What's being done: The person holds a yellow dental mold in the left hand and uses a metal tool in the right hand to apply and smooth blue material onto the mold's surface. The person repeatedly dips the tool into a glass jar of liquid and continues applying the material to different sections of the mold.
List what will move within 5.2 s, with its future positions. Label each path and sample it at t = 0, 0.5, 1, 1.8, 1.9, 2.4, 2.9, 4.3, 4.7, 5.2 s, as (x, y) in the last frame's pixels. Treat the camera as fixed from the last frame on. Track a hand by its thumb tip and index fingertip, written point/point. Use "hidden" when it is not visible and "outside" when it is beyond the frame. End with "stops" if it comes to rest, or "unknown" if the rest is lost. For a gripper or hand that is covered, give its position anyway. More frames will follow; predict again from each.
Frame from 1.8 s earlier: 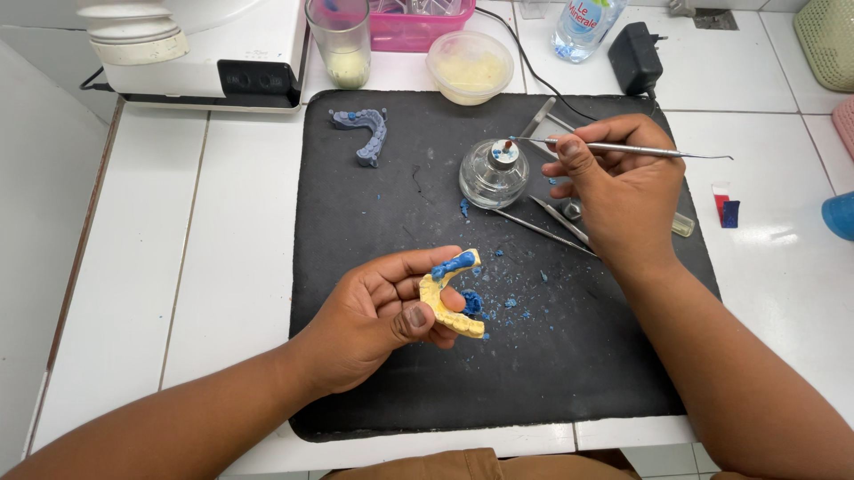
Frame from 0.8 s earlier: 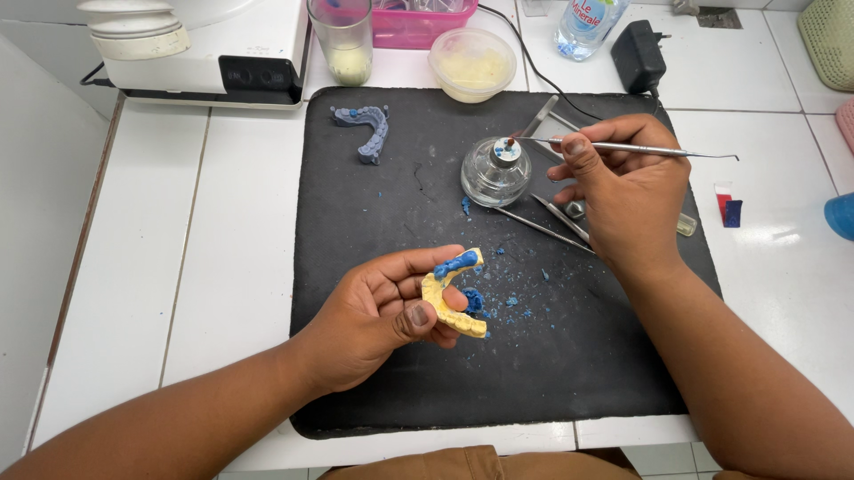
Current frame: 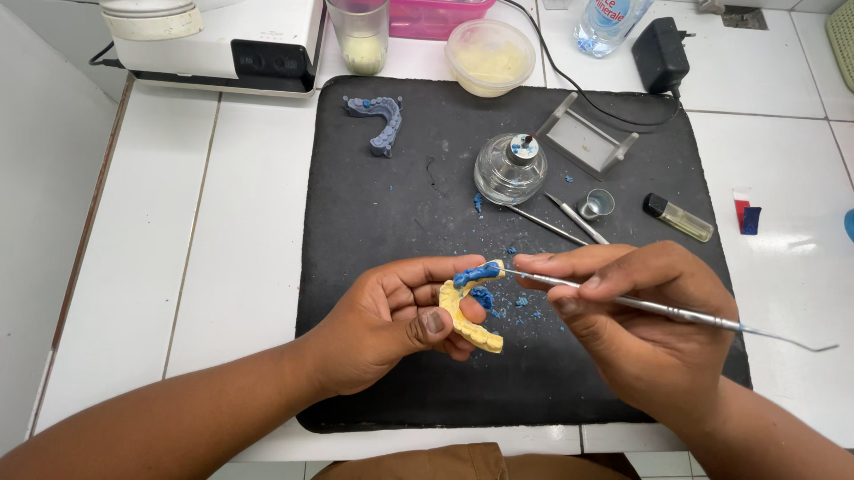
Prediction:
yellow dental mold with blue wax: (452, 305) (455, 314) (455, 316) (458, 318) (458, 318) (459, 319) (460, 321) (452, 299) (449, 291) (450, 290)
double-ended metal wax tool: (659, 309) (640, 321) (642, 320) (642, 322) (642, 322) (640, 327) (638, 327) (609, 225) (598, 241) (597, 244)
left hand: (445, 309)/(479, 263) (450, 319)/(486, 272) (450, 321)/(488, 273) (458, 329)/(490, 276) (459, 327)/(491, 275) (459, 330)/(492, 277) (458, 331)/(494, 278) (463, 333)/(475, 257) (458, 315)/(469, 250) (460, 317)/(473, 252)
right hand: (574, 298)/(592, 287) (554, 315)/(572, 305) (558, 314)/(577, 307) (561, 315)/(580, 308) (559, 316)/(579, 309) (554, 321)/(570, 310) (553, 323)/(573, 313) (552, 262)/(573, 260) (554, 281)/(573, 278) (547, 285)/(569, 282)

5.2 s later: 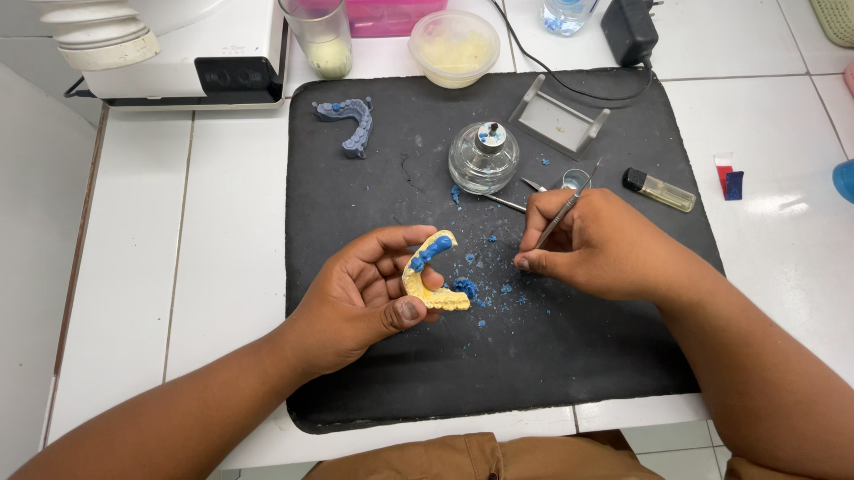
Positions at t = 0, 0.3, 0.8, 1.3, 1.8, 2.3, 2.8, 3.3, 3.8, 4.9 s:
yellow dental mold with blue wax: (414, 277) (412, 279) (412, 281) (414, 285) (415, 288) (415, 288) (418, 290) (420, 290) (422, 302) (425, 313)
double-ended metal wax tool: (558, 219) (579, 206) (576, 204) (573, 215) (579, 213) (648, 149) (585, 137) (589, 137) (595, 249) (598, 307)
left hand: (422, 301)/(435, 238) (421, 302)/(435, 237) (421, 302)/(435, 237) (423, 307)/(437, 242) (424, 312)/(438, 245) (423, 311)/(439, 246) (427, 314)/(442, 250) (422, 309)/(442, 248) (421, 314)/(451, 258) (424, 333)/(459, 271)
right hand: (514, 264)/(534, 259) (533, 256)/(548, 250) (534, 249)/(544, 244) (535, 259)/(556, 253) (541, 251)/(570, 252) (585, 145)/(591, 141) (540, 129)/(536, 119) (544, 128)/(539, 118) (543, 258)/(549, 250) (527, 313)/(530, 299)

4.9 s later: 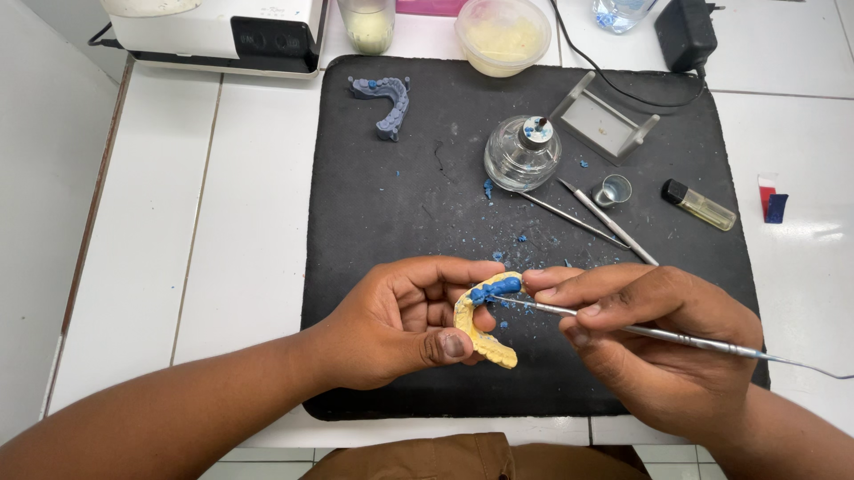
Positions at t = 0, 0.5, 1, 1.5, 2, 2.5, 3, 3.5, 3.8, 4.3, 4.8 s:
yellow dental mold with blue wax: (464, 317) (466, 319) (467, 321) (465, 322) (465, 324) (469, 334) (465, 331) (458, 304) (457, 306) (454, 302) (454, 297)
double-ended metal wax tool: (662, 335) (660, 337) (660, 337) (656, 337) (657, 336) (689, 290) (671, 224) (631, 230) (633, 235) (626, 237) (692, 159)
left hand: (466, 340)/(501, 275) (465, 345)/(501, 277) (467, 345)/(502, 280) (466, 345)/(504, 279) (467, 347)/(501, 281) (475, 371)/(501, 290) (474, 376)/(492, 286) (470, 338)/(481, 261) (471, 339)/(482, 264) (467, 337)/(480, 262) (463, 327)/(477, 254)
right hand: (578, 331)/(586, 318) (576, 332)/(585, 319) (576, 331)/(583, 317) (573, 332)/(583, 319) (574, 331)/(581, 317) (635, 283)/(649, 274) (603, 244)/(612, 242) (586, 270)/(607, 269) (586, 278)/(605, 270) (580, 277)/(601, 278) (633, 144)/(646, 143)

